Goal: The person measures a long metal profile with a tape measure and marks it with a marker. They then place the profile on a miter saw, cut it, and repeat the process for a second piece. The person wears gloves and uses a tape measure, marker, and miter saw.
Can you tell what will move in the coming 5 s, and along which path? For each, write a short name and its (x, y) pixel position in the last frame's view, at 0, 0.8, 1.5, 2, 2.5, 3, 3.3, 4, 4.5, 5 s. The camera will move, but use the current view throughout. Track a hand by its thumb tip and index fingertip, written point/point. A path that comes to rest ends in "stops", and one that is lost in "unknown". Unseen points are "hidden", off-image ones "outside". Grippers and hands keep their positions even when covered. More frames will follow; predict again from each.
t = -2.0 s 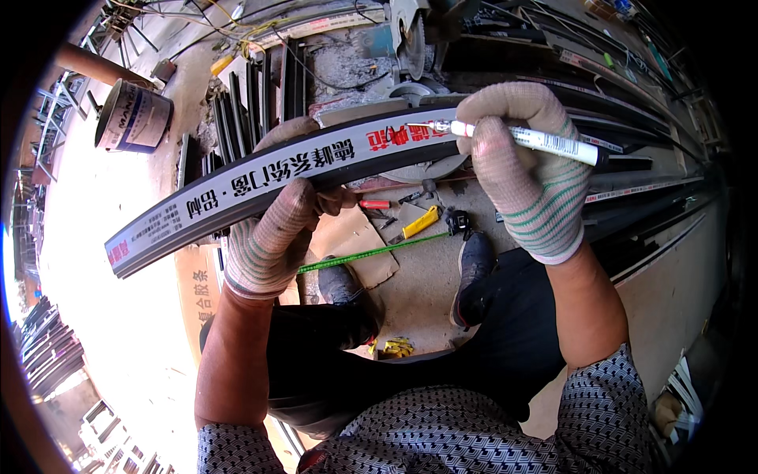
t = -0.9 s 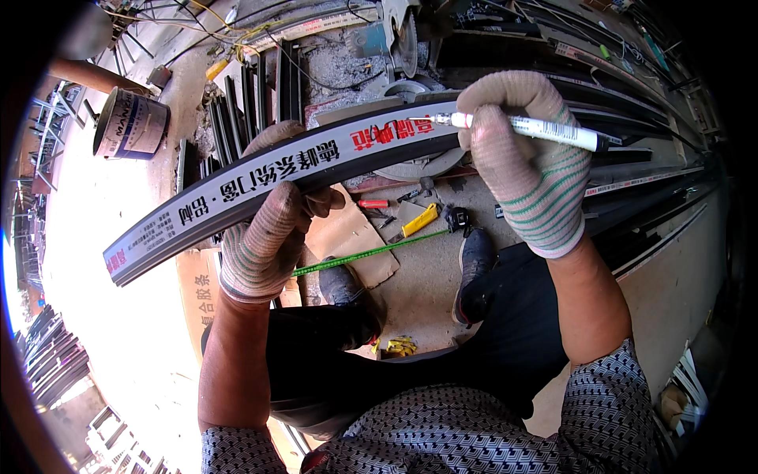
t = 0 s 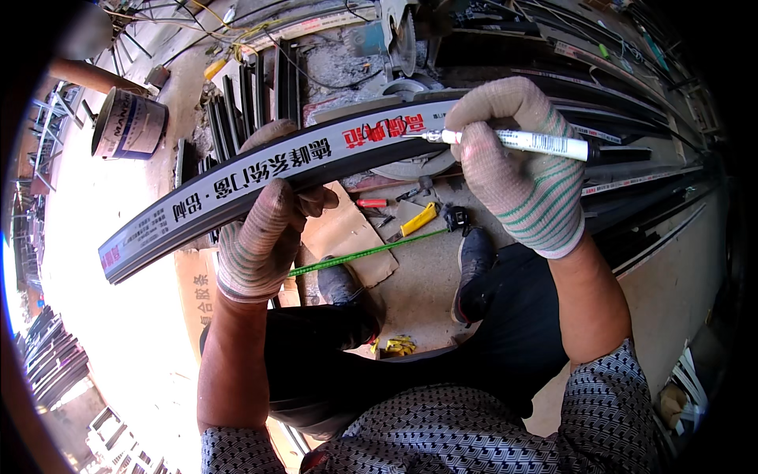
short black aluminium profile with printed label: (322, 150) (300, 151) (303, 164) (315, 150) stops
white marker pen: (515, 141) (468, 154) (525, 128) (480, 175) (459, 175) (470, 169) (466, 173) (475, 159) (484, 153) (482, 149)
left hand: (278, 194)/(292, 129) (226, 156)/(286, 153) (264, 147)/(310, 172) (263, 145)/(301, 168) (264, 148)/(306, 171) (265, 152)/(305, 178) (263, 150)/(301, 174) (262, 150)/(301, 175) (264, 152)/(299, 170) (246, 150)/(304, 168)
right hand: (464, 134)/(459, 117) (434, 153)/(424, 110) (545, 129)/(458, 80) (438, 171)/(431, 141) (421, 169)/(415, 148) (430, 161)/(423, 140) (426, 166)/(416, 149) (430, 149)/(428, 130) (439, 148)/(438, 129) (439, 142)/(436, 126)

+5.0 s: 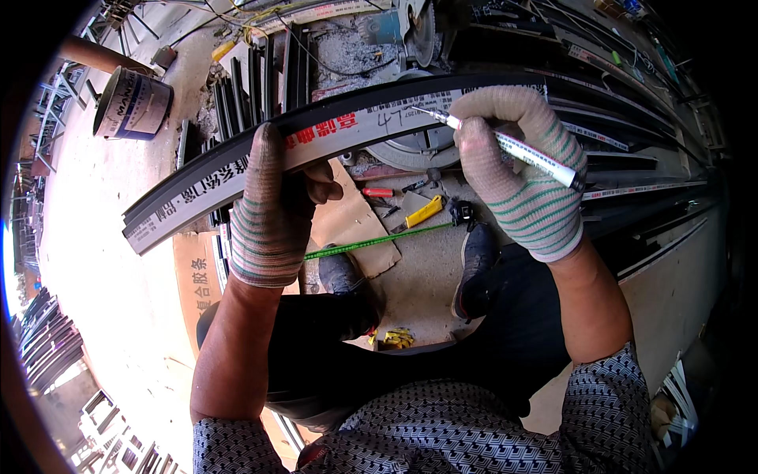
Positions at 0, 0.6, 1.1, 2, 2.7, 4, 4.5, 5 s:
short black aluminium profile with printed label: (326, 129) (324, 127) (186, 126) (227, 221) (252, 226) (258, 231) (231, 281) (249, 313)
white marker pen: (507, 143) (508, 154) (491, 168) (394, 194) (360, 174) (378, 182) (437, 215) (474, 228)
left hand: (258, 128)/(317, 151) (252, 129)/(311, 151) (150, 151)/(199, 141) (200, 258)/(222, 256) (224, 264)/(247, 267) (232, 271)/(253, 269) (224, 334)/(237, 327) (248, 356)/(261, 353)
right hand: (464, 132)/(462, 116) (464, 142)/(464, 125) (459, 167)/(454, 148) (379, 194)/(380, 193) (347, 176)/(347, 168) (365, 183)/(365, 178) (424, 215)/(420, 205) (464, 228)/(455, 216)

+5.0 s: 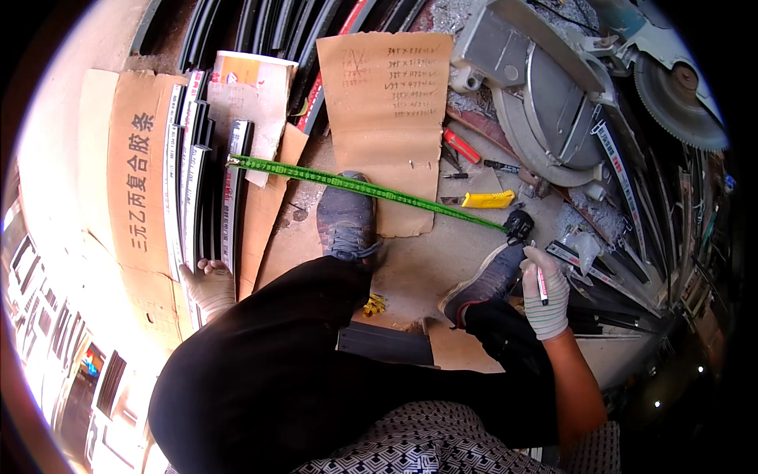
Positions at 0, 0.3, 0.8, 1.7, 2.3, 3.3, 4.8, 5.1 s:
short black aluminium profile with printed label: (194, 213) (199, 209) (200, 213) (212, 204) stops
white marker pen: (540, 280) (537, 276) (527, 267) (517, 269) (527, 267) (519, 216) (521, 215) (532, 226)
black tape measure with green blade: (518, 225) (518, 225) (518, 225) (518, 225) (518, 225) (502, 230) (504, 232) (509, 231)
left hand: (179, 266)/(198, 266) (189, 263)/(205, 263) (204, 242)/(222, 240) (312, 224)/(322, 232) (319, 222)/(323, 233) (322, 220)/(327, 229) (329, 219)/(332, 231) (333, 219)/(334, 232)
right hand: (530, 268)/(530, 250) (532, 265)/(531, 249) (523, 257)/(532, 243) (508, 268)/(519, 253) (524, 253)/(534, 247) (512, 203)/(526, 210) (514, 206)/(524, 202) (517, 211)/(529, 212)

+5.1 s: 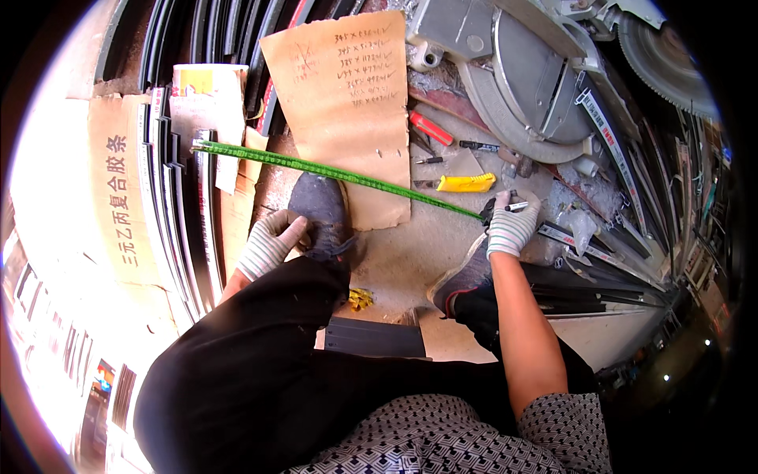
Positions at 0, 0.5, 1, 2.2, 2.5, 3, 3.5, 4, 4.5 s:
white marker pen: (520, 206) (428, 217) (384, 218) (381, 210) (379, 207) (522, 199) (519, 187) stops
small marker cap: hidden (393, 203) (340, 209) (341, 217) (339, 217) (501, 190) stops
left hand: (303, 218)/(307, 232) (334, 213)/(345, 216) (320, 203)/(339, 225) (329, 219)/(330, 231) (332, 223)/(330, 222) (329, 220)/(330, 221) (322, 217)/(326, 221) (320, 217)/(323, 224) (313, 215)/(317, 222)
right hand: (502, 191)/(516, 191) (394, 209)/(413, 196) (353, 218)/(362, 198) (392, 177)/(367, 208) (404, 176)/(382, 202) (540, 188)/(528, 194) (545, 182)/(535, 191) (609, 166)/(597, 175) (618, 144)/(612, 150)

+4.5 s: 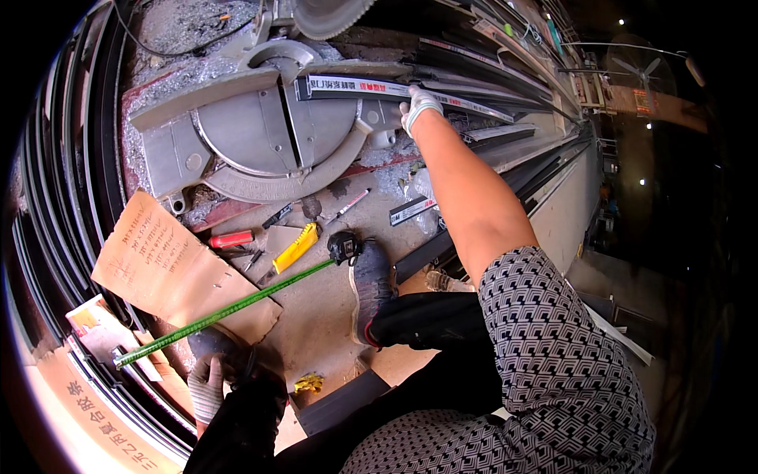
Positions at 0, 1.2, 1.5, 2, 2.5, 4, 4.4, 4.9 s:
long black aluminium profile with printed label: (417, 95) (237, 287) (238, 287) (237, 292) (233, 297) (232, 271) (233, 268) (232, 276)
left hand: (218, 358)/(226, 359) (193, 322)/(184, 304) (198, 321)/(193, 311) (197, 323)/(194, 315) (197, 329)/(196, 317) (186, 358)/(160, 311) (181, 351)/(159, 309) (152, 345)/(163, 316)
right hand: (412, 85)/(414, 94) (311, 199)/(300, 205) (307, 198)/(298, 203) (307, 201)/(298, 204) (316, 197)/(304, 208) (354, 139)/(339, 152) (353, 138)/(338, 152) (443, 101)/(423, 108)

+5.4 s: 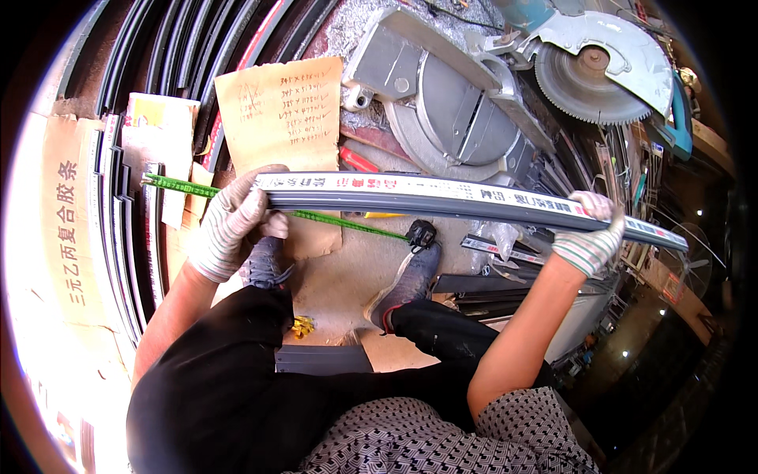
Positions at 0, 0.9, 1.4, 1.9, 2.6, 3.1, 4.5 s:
long black aluminium profile with printed label: (491, 199) hidden hidden (660, 148) (508, 187) (454, 122) (426, 87)
left hand: (259, 189)/(279, 172) (278, 208)/(288, 195) (278, 207)/(290, 196) (282, 207)/(293, 197) (310, 191)/(313, 140) (223, 97)/(227, 76) (223, 32)/outside

